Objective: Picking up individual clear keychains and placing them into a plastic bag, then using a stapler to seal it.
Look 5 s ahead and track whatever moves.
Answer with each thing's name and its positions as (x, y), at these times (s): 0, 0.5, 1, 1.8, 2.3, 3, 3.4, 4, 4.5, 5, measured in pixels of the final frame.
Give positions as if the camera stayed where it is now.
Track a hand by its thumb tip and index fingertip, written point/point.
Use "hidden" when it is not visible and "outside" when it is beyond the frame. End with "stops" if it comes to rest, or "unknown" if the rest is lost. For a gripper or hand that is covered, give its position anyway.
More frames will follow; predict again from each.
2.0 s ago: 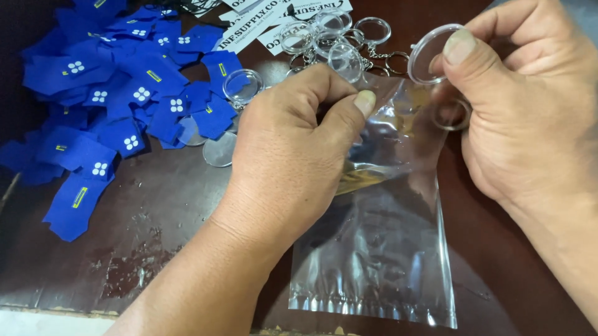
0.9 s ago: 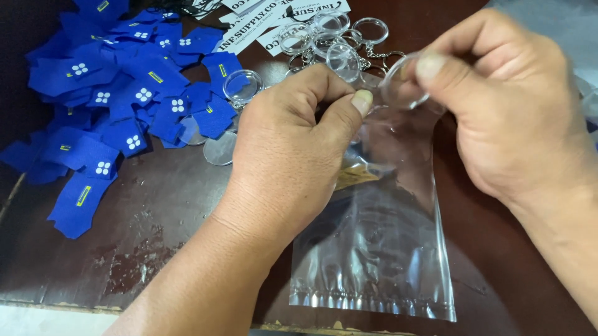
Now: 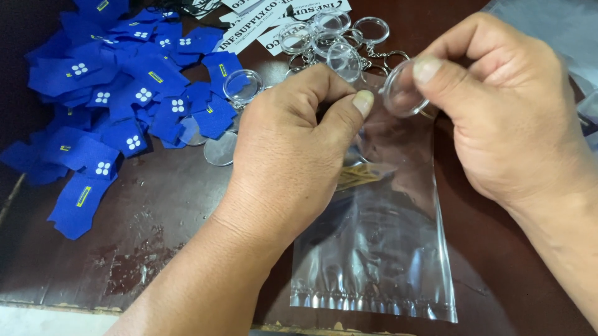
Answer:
clear plastic bag: (377, 203) (377, 201) (377, 200) (377, 199) (379, 199) (382, 195) (379, 191) (385, 179) (384, 187) (374, 190)
clear round keychain: (408, 89) (415, 76) (428, 60) (418, 71) (426, 62) (414, 70) (410, 70) (429, 56) (419, 63) (436, 50)
left hand: (360, 99)/(354, 127) (359, 100)/(351, 128) (361, 99)/(354, 128) (361, 100)/(353, 128) (362, 99)/(361, 127) (364, 105)/(362, 126) (357, 102)/(363, 118) (349, 88)/(345, 120) (358, 89)/(350, 122) (354, 98)/(356, 122)
right hand: (412, 64)/(419, 71) (429, 48)/(435, 56) (441, 32)/(447, 51) (428, 44)/(443, 53) (434, 39)/(440, 53) (429, 46)/(432, 55) (422, 45)/(423, 60) (448, 36)/(447, 47) (435, 42)/(436, 48) (449, 49)/(457, 41)

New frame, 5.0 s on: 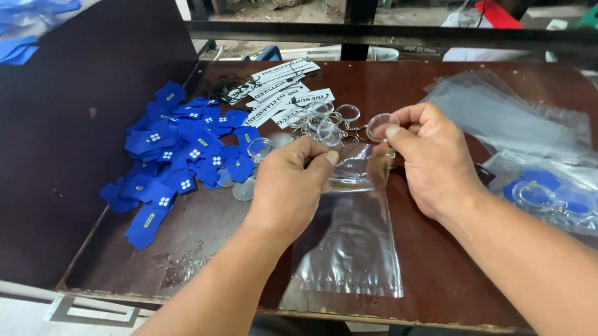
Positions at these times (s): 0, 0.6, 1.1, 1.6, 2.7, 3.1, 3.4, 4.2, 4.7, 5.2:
clear plastic bag: (348, 219) (353, 221) (353, 221) (353, 228) (349, 208) (390, 179) (375, 191) (365, 199) (353, 171) (356, 178)
clear round keychain: (382, 129) (362, 144) (365, 145) (356, 152) (364, 128) (431, 87) (418, 98) (358, 138) (380, 134) (365, 170)
left hand: (330, 157)/(331, 172) (334, 158)/(333, 172) (332, 159)/(333, 173) (332, 157)/(328, 173) (332, 144)/(331, 159) (355, 116)/(358, 136) (342, 138)/(344, 154) (334, 141)/(339, 150) (306, 129)/(308, 144) (313, 132)/(314, 144)
right hand: (390, 128)/(394, 124) (369, 139)/(371, 142) (369, 136)/(371, 146) (369, 143)/(367, 144) (373, 119)/(366, 116) (444, 72)/(442, 70) (426, 88)/(423, 86) (368, 125)/(357, 124) (384, 133)/(373, 124) (366, 173)/(372, 160)

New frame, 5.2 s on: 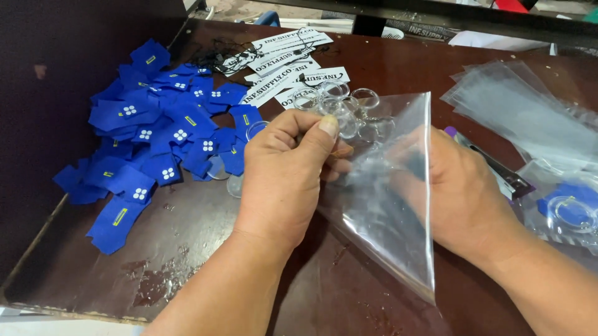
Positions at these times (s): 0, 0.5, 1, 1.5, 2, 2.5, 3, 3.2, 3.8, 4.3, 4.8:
clear plastic bag: (381, 182) (395, 202) (392, 208) (391, 201) (390, 199) (390, 199) (389, 198) (387, 198) (388, 184) stops
clear round keychain: (385, 170) (435, 96) (389, 133) (393, 120) (407, 99) (404, 96) (395, 112) (391, 119) (433, 100) (427, 89) (419, 86)
left hand: (331, 121)/(332, 136) (354, 136)/(354, 154) (358, 139)/(359, 153) (355, 138)/(359, 152) (355, 139)/(355, 156) (355, 139)/(354, 158) (355, 140)/(351, 161) (354, 138)/(353, 158) (353, 132)/(331, 164) (352, 130)/(335, 166) (353, 133)/(342, 161)
right hand: (386, 174)/(394, 159) (435, 94)/(442, 59) (395, 122)/(390, 105) (400, 107)/(396, 90) (407, 91)/(405, 73) (407, 84)/(406, 68) (402, 97)/(397, 81) (404, 99)/(399, 81) (441, 86)/(450, 72) (437, 75)/(447, 55) (422, 76)/(435, 53)

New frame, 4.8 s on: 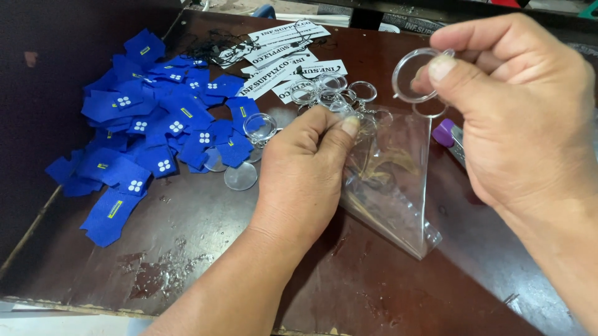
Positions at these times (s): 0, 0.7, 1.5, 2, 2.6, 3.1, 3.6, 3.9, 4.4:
clear plastic bag: (385, 175) (384, 169) (386, 167) (373, 151) (369, 151) (366, 142) (370, 147) stops
clear round keychain: (419, 77) (420, 79) (405, 91) (415, 66) (373, 197) (399, 251) (405, 248) (395, 234) (400, 235)
left hand: (352, 124)/(342, 152) (348, 139)/(347, 146) (346, 130)/(344, 140) (339, 117)/(335, 128) (337, 118)/(332, 132) stops
right hand: (422, 66)/(436, 42) (427, 64)/(438, 43) (409, 81)/(418, 58) (420, 57)/(429, 35) (411, 98)/(406, 72) (392, 211)/(383, 190) (411, 244)/(387, 217) (399, 242)/(390, 212) (403, 252)/(399, 218)

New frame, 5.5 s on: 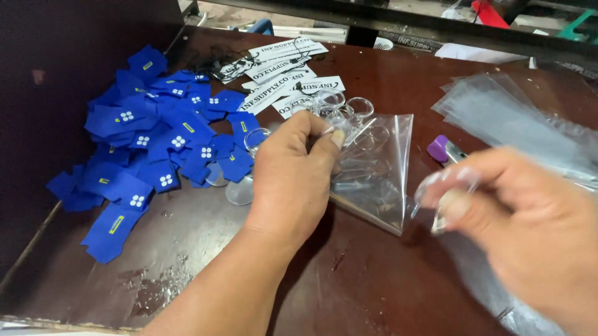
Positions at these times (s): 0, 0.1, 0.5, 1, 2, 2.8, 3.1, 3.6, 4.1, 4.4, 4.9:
clear plastic bag: (369, 170) (370, 171) (368, 174) (370, 180) (371, 179) (372, 177) (371, 178) (367, 186) (369, 173) (373, 159) (371, 157)
clear round keychain: (444, 191) (491, 132) (423, 97) (400, 143) (382, 131) (390, 121) (378, 142) (387, 137) (400, 124) (396, 136) (397, 141)
left hand: (336, 135)/(332, 151) (337, 136)/(332, 152) (339, 139)/(335, 152) (343, 141)/(338, 155) (346, 144)/(341, 156) (344, 141)/(340, 156) (342, 136)/(337, 153) (335, 116)/(320, 161) (335, 130)/(340, 145) stops
right hand: (444, 203)/(446, 186) (482, 149)/(482, 137) (419, 105)/(421, 117) (404, 140)/(390, 152) (386, 127)/(376, 125) (390, 124)/(380, 124) (384, 144)/(372, 147) (384, 133)/(376, 139) (398, 124)/(387, 125) (396, 138)/(384, 140) (401, 139)/(391, 141)

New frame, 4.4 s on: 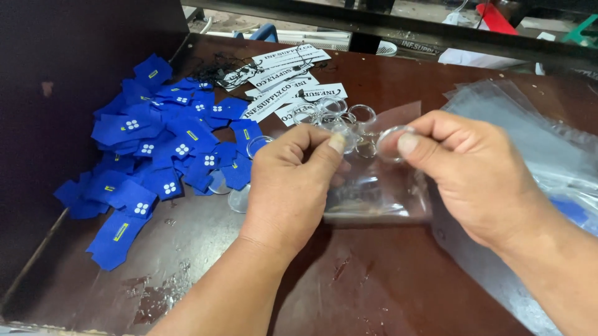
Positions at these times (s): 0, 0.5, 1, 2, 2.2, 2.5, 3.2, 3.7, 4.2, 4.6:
clear plastic bag: (374, 168) (372, 166) (371, 176) (374, 177) (373, 179) (373, 179) (374, 182) (372, 184) (368, 182) (368, 175)
clear round keychain: (397, 145) (398, 150) (388, 130) (403, 136) (404, 139) (406, 144) (405, 152) (403, 153) (413, 238) (413, 238)
left hand: (339, 138)/(341, 153) (338, 140)/(343, 152) (340, 145)/(339, 163) (340, 146)/(339, 165) (340, 147)/(340, 166) (342, 146)/(341, 165) (342, 147)/(340, 170) (342, 148)/(339, 171) (341, 148)/(342, 168) (336, 145)/(339, 162)
right hand: (397, 146)/(385, 148) (403, 147)/(393, 149) (394, 124)/(380, 128) (409, 133)/(395, 134) (410, 136)/(397, 132) (411, 141)/(397, 139) (412, 148)/(399, 146) (411, 149)/(398, 146) (401, 159)/(393, 147) (416, 195)/(407, 185)

